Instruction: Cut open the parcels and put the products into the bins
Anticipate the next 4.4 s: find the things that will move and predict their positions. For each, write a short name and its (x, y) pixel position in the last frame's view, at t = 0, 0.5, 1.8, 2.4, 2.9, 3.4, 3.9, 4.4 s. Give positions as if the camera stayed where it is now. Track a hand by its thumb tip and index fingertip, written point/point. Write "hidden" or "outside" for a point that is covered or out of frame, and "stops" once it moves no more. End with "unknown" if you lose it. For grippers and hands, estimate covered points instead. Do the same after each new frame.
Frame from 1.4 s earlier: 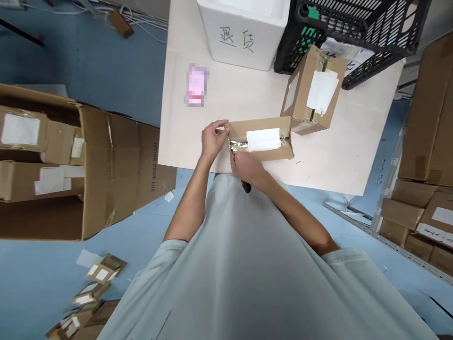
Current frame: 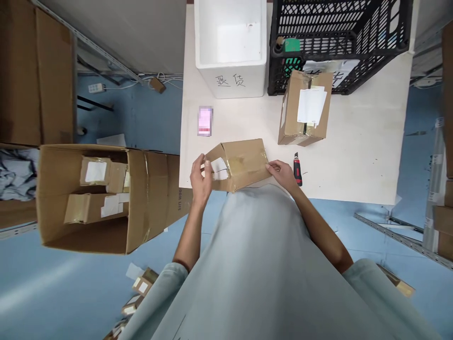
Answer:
small taped cardboard parcel: (239, 165) (250, 162) (239, 150) (243, 148) (242, 151) stops
red and black utility knife: (297, 169) (297, 169) (297, 163) (286, 169) (282, 167) (271, 161) (268, 167) hidden
left hand: (210, 163)/(207, 153) (239, 166)/(231, 151) (259, 177)/(247, 143) (264, 160)/(265, 145) (263, 162)/(267, 148) stops
right hand: (265, 165)/(266, 167) (274, 169)/(274, 171) (294, 170)/(298, 164) (285, 165)/(282, 161) (277, 161)/(277, 155) (276, 172)/(277, 157) (259, 178)/(263, 163) unknown

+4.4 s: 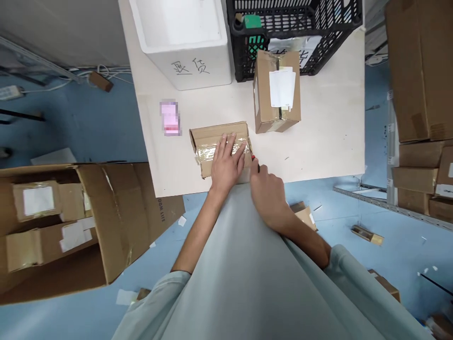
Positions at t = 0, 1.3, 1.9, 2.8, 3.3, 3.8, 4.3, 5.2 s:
small taped cardboard parcel: (220, 148) (238, 154) (238, 158) (239, 157) (242, 157) (241, 158) (239, 158) (219, 160)
red and black utility knife: hidden (280, 161) (232, 159) (250, 153) (293, 145) (299, 152) (279, 154) (265, 153)
left hand: (245, 154)/(247, 141) (211, 164)/(212, 157) (215, 166)/(211, 156) (215, 167)/(212, 158) (217, 166)/(214, 157) (218, 165)/(212, 158) (212, 166)/(207, 159) (237, 164)/(231, 144)

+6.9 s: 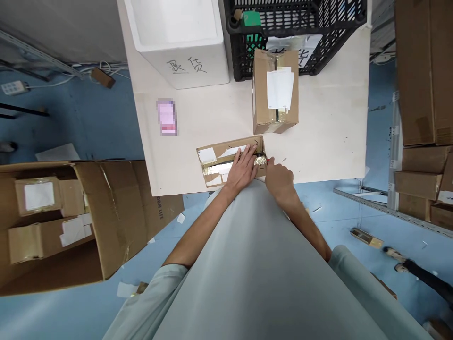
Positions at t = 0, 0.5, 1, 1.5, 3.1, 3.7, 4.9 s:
small taped cardboard parcel: (231, 161) (231, 163) (227, 164) (229, 160) (213, 154) (218, 153) (220, 160)
red and black utility knife: (270, 162) (279, 168) (268, 165) (270, 157) (250, 167) (258, 165) (256, 165)
left hand: (257, 164)/(259, 158) (265, 179)/(259, 164) (263, 177)/(258, 164) (262, 174)/(257, 162) (198, 171)/(184, 156) (239, 161)/(240, 146) (247, 165)/(250, 156)
right hand: (265, 171)/(273, 158) (278, 173)/(281, 162) (269, 168)/(267, 159) (270, 161)/(267, 153) (241, 159)/(242, 164) (255, 162)/(252, 164) (255, 168)/(254, 163)

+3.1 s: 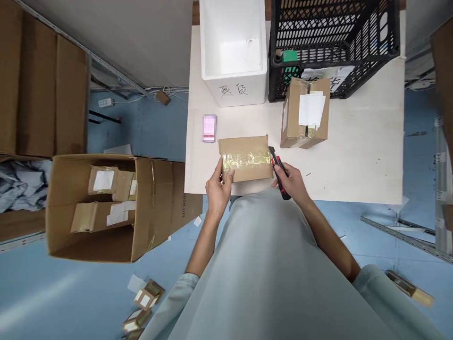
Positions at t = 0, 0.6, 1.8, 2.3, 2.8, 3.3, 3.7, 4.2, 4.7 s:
small taped cardboard parcel: (245, 159) (249, 158) (250, 166) (252, 166) (253, 161) (255, 165) stops
red and black utility knife: (279, 173) (287, 172) (284, 172) (282, 165) (308, 172) hidden hidden hidden hidden
left hand: (234, 170)/(223, 158) (270, 166)/(272, 153) (275, 171)/(279, 164) (275, 172)/(279, 162) (268, 166)/(272, 158) (220, 184)/(197, 177) (219, 178)/(211, 169) (233, 177)/(233, 162) (227, 179)/(224, 157)
right hand: (273, 164)/(271, 170) (284, 168)/(280, 171) (283, 174)/(282, 170) (283, 169)/(284, 167) (305, 176)/(310, 171) (291, 166)/(297, 157) (260, 176)/(267, 150) stops

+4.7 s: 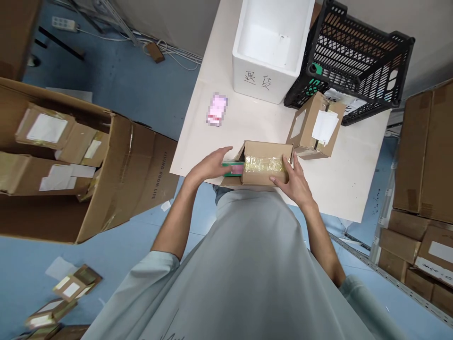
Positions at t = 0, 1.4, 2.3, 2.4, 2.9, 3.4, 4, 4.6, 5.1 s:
green and pink product box: (233, 169) (237, 172) (192, 168) (190, 169) (219, 122) (293, 129) (295, 142) (299, 127) (306, 121)
left hand: (233, 170)/(233, 147) (226, 177)/(234, 164) (176, 173)/(174, 166) (174, 173)/(171, 166) (210, 145)/(205, 134) (300, 164)/(281, 146) (321, 141)/(310, 138) (333, 120)/(312, 104) (351, 117)/(327, 90)
right hand: (270, 178)/(282, 153) (265, 184)/(276, 155) (264, 179)/(275, 152) (263, 179)/(275, 152) (271, 167)/(278, 139) unknown

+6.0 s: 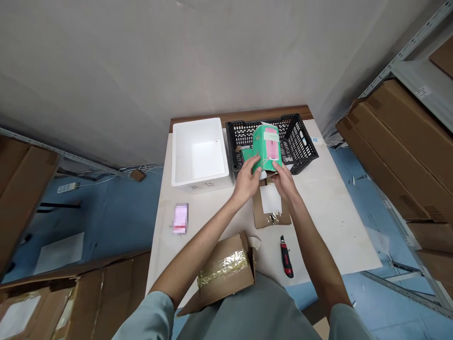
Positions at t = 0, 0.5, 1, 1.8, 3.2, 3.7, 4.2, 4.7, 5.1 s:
small taped cardboard parcel: (225, 271) (225, 271) (225, 271) (225, 267) (224, 269) (226, 271) (236, 260) (221, 272) (216, 273)
clear plastic wrapper: (178, 282) (178, 282) (176, 284) (209, 270) (211, 272) (204, 281) (210, 275) hidden hidden
left hand: (265, 168)/(263, 158) (193, 220)/(192, 210) (181, 282)/(172, 277) (209, 265)/(210, 262) (211, 278)/(212, 276) (176, 280)/(198, 256) (194, 261)/(212, 247) (207, 276)/(201, 255) (194, 292)/(190, 268)
right hand: (271, 160)/(266, 157) (257, 211)/(260, 196) (255, 273)/(262, 249) (251, 275)/(258, 252) (250, 278)/(255, 256) (250, 280)/(256, 257) (257, 275)/(263, 252) (244, 294)/(243, 268) (257, 262)/(261, 249)

